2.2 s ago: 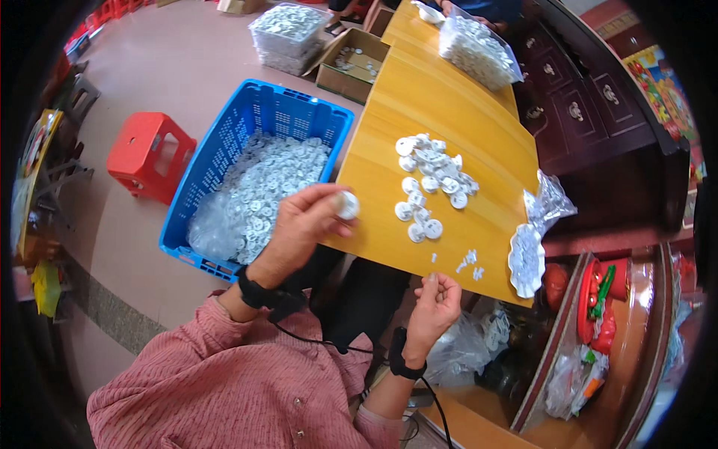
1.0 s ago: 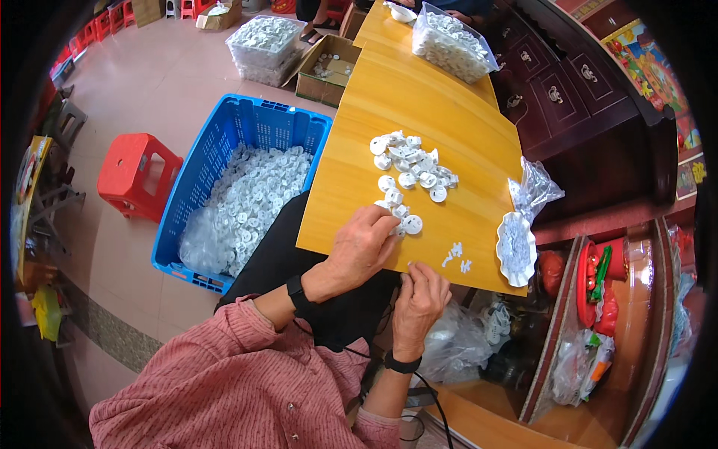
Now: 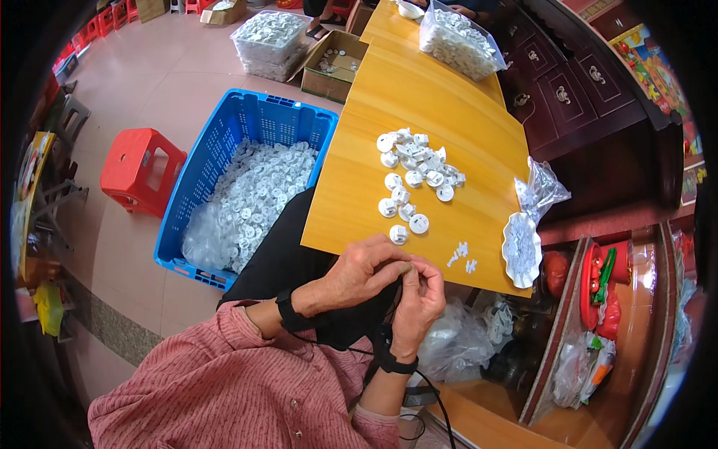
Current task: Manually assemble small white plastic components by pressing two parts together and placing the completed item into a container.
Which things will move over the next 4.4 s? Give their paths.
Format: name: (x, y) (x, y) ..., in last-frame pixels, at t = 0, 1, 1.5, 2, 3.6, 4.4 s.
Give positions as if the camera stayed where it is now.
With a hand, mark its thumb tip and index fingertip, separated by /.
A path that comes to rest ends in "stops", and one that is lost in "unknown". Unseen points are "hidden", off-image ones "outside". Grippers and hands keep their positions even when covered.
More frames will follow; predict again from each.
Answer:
white round plastic part: (398, 235) (399, 234) (400, 239) (400, 238) (400, 253) (398, 254)
left hand: (402, 267)/(407, 261) (396, 245)/(398, 231) (398, 247)/(401, 231) (393, 245)/(395, 231) (391, 264)/(405, 241) (391, 264)/(405, 241)

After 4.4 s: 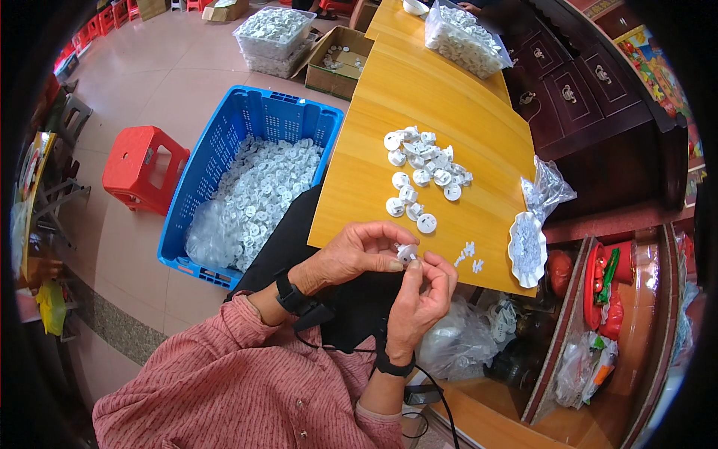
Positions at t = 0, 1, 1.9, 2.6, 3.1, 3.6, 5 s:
white round plastic part: (406, 254) (405, 258) (403, 258) (389, 241) hidden hidden hidden
white round plastic part: (395, 207) (395, 207) (395, 207) (395, 207) (395, 207) (395, 207) (397, 228)
tiny white plastic pin: (457, 264) (457, 264) (457, 264) (457, 264) (457, 264) (458, 261) (429, 271)
left hand: (398, 264)/(412, 241) (399, 271)/(413, 250) (399, 274)/(413, 252) (382, 252)/(392, 231) (285, 171)/(281, 160) (381, 213)/(382, 202) (397, 233)/(399, 218)
right hand: (417, 264)/(416, 269) (417, 266)/(417, 270) (417, 264)/(414, 267) (416, 265)/(415, 265) (429, 274)/(430, 275) (446, 286)/(459, 267) (429, 275)/(430, 275)

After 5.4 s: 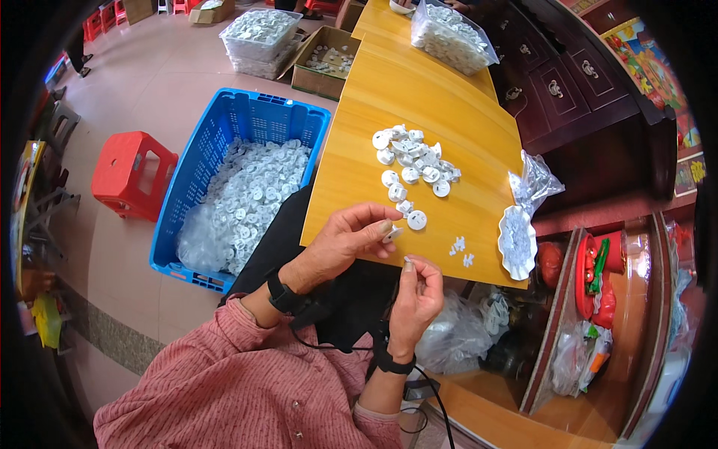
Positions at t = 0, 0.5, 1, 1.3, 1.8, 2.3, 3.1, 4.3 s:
white round plastic part: (392, 233) (389, 247) (391, 251) (392, 251) (390, 250) (389, 251) (385, 250) (380, 255)
left hand: (386, 226)/(398, 218) (378, 231)/(394, 231) (379, 239)/(393, 236) (380, 244)/(392, 237) (376, 247)/(389, 237) (375, 248)/(391, 234) (373, 253)/(390, 237) (371, 263)/(388, 247)
right hand: (410, 266)/(410, 264) (398, 259)/(401, 262) (398, 260)/(404, 263) (399, 261)/(402, 264) (399, 261)/(400, 263) (397, 260)/(399, 264) (396, 262)/(396, 264) (389, 262)/(392, 264)

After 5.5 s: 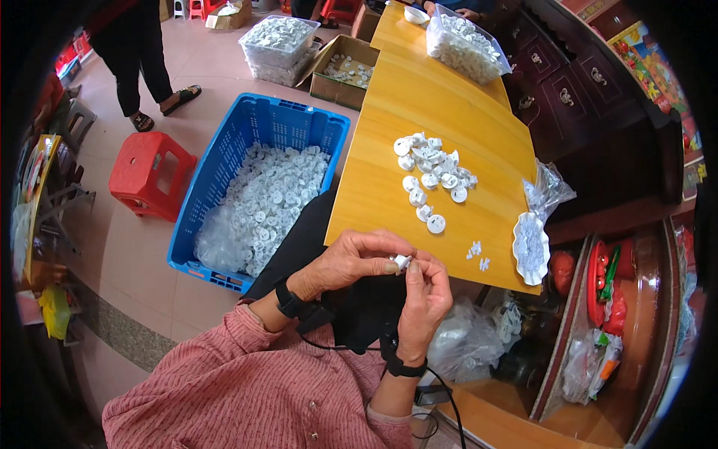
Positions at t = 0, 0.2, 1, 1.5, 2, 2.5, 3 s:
white round plastic part: (436, 224) (436, 224) (436, 224) (436, 224) (436, 230) (420, 239) (414, 238)
left hand: (395, 268)/(409, 255) (393, 270)/(407, 256) (325, 195)/(314, 181) (419, 229)/(421, 217) (432, 231)/(434, 220) (423, 243)/(418, 236) (417, 241)/(418, 235)
right hand: (413, 266)/(414, 265) (410, 267)/(412, 266) (419, 274)/(418, 270) (424, 282)/(425, 280) (465, 276)/(471, 267) (456, 279)/(464, 265) (446, 281)/(454, 268)

